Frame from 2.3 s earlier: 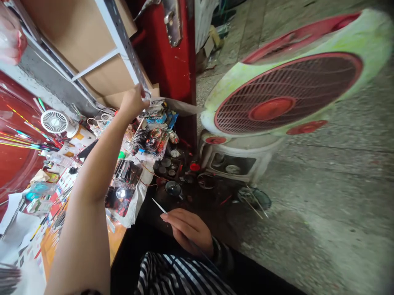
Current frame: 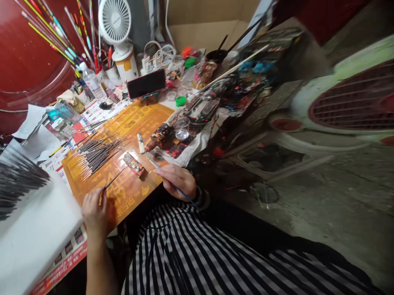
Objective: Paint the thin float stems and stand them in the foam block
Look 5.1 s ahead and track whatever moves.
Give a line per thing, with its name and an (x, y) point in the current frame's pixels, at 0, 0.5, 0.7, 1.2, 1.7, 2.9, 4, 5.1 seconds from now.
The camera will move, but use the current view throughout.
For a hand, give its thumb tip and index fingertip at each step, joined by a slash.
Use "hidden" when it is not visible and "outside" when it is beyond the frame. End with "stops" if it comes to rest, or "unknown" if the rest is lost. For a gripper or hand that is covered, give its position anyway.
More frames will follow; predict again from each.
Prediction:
thin blue paintbrush: (173, 184) (149, 177) (149, 176) (161, 179) (166, 179) (151, 196) (152, 197) (136, 219)
thin dark float stem: (114, 179) (117, 180) (116, 181) (116, 181) (117, 181) (117, 183) stops
left hand: (105, 193)/(106, 188) (107, 194)/(109, 188) (105, 197)/(106, 190) (105, 197)/(106, 192) (105, 197)/(107, 192) (107, 198)/(108, 193) (107, 198)/(108, 193) (108, 199)/(111, 196)
right hand: (164, 180)/(155, 172) (146, 173)/(136, 162) (147, 171)/(137, 160) (153, 173)/(144, 164) (158, 175)/(151, 167) (145, 190)/(138, 184) (145, 191)/(136, 186) (131, 214)/(119, 212)

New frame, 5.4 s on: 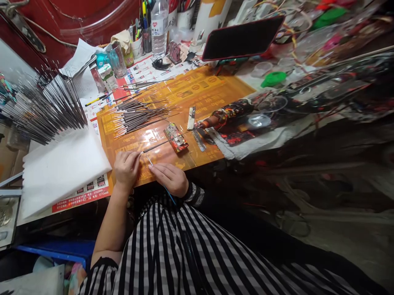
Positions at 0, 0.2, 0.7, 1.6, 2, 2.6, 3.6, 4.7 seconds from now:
thin blue paintbrush: (162, 181) (162, 181) (162, 181) (161, 182) (161, 182) (160, 181) (166, 189) (168, 188)
thin dark float stem: (153, 147) (153, 147) (153, 147) (153, 148) (153, 148) (153, 148) (84, 133) (59, 125)
left hand: (139, 156)/(141, 154) (139, 155)/(140, 154) (140, 156)/(140, 155) (140, 156)/(141, 154) (139, 156)/(141, 154) (140, 156)/(141, 155) (89, 147)/(91, 147) (77, 140)/(79, 141)
right hand: (156, 175)/(149, 166) (156, 175)/(149, 166) (156, 175)/(148, 167) (156, 175)/(147, 168) (155, 176)/(147, 168) (156, 175)/(147, 168) (157, 182)/(149, 178) (160, 179)/(152, 173)

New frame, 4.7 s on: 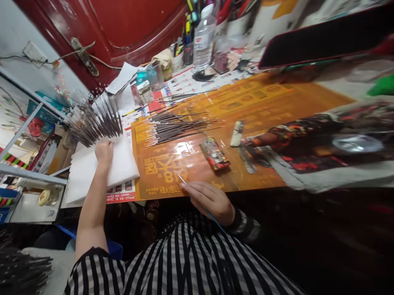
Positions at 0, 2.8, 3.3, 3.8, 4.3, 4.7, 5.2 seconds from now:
thin blue paintbrush: (201, 204) outside outside outside outside outside (249, 164)
right hand: (191, 193)/(183, 185) outside outside outside outside (384, 175)/(358, 159) (241, 161)/(244, 143)

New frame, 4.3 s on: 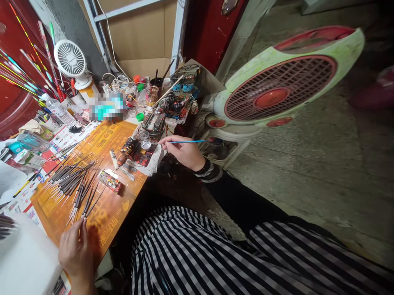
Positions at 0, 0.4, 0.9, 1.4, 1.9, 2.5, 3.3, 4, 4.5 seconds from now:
thin blue paintbrush: (181, 142) (166, 173) (126, 193) (126, 189) (127, 191) (126, 189) (125, 189) (134, 196) (145, 193)
right hand: (164, 143)/(160, 144) (155, 171)/(147, 169) (124, 191)/(114, 183) (121, 188)/(110, 179) (122, 189)/(112, 178) (123, 188)/(113, 176) (122, 188)/(111, 176) (128, 196)/(121, 189) (137, 189)/(128, 186)

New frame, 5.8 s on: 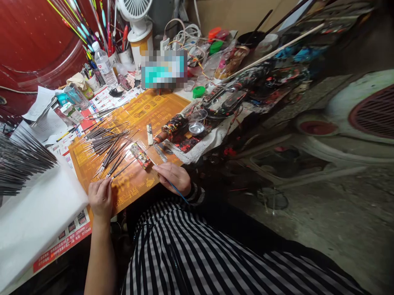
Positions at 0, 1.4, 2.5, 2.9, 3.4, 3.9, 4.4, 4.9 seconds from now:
thin blue paintbrush: (169, 181) (156, 184) (139, 206) stops
right hand: (160, 175)/(154, 167) (149, 180)/(143, 173) (134, 201)/(123, 196) stops

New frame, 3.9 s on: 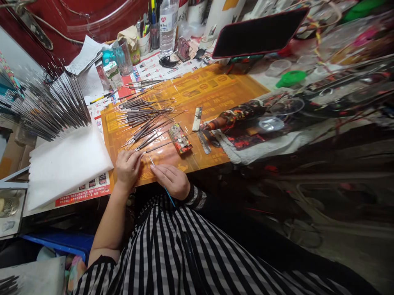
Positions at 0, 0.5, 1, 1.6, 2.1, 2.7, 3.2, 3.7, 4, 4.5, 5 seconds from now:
thin blue paintbrush: (162, 182) (162, 182) (162, 182) (162, 182) (161, 182) (168, 191) (166, 193) (166, 192) (166, 191) (165, 189) (166, 187)
thin dark float stem: (156, 148) (156, 148) (156, 148) (156, 148) (156, 148) (146, 147) (60, 124) (62, 121) (61, 122) (60, 119) hidden
left hand: (141, 156)/(143, 153) (142, 156)/(143, 153) (142, 156)/(142, 154) (142, 156)/(143, 154) (142, 156)/(143, 154) (129, 157)/(131, 155) (72, 138)/(74, 139) (76, 136)/(77, 135) (76, 135)/(77, 134) (74, 134)/(75, 133) (97, 141)/(99, 143)
right hand: (158, 177)/(150, 168) (158, 176)/(149, 167) (158, 177)/(149, 169) (158, 177)/(149, 168) (158, 176)/(148, 169) (160, 182)/(152, 177) (158, 183)/(151, 180) (158, 183)/(152, 179) (158, 182)/(150, 178) (158, 182)/(149, 177) (158, 179)/(150, 174)

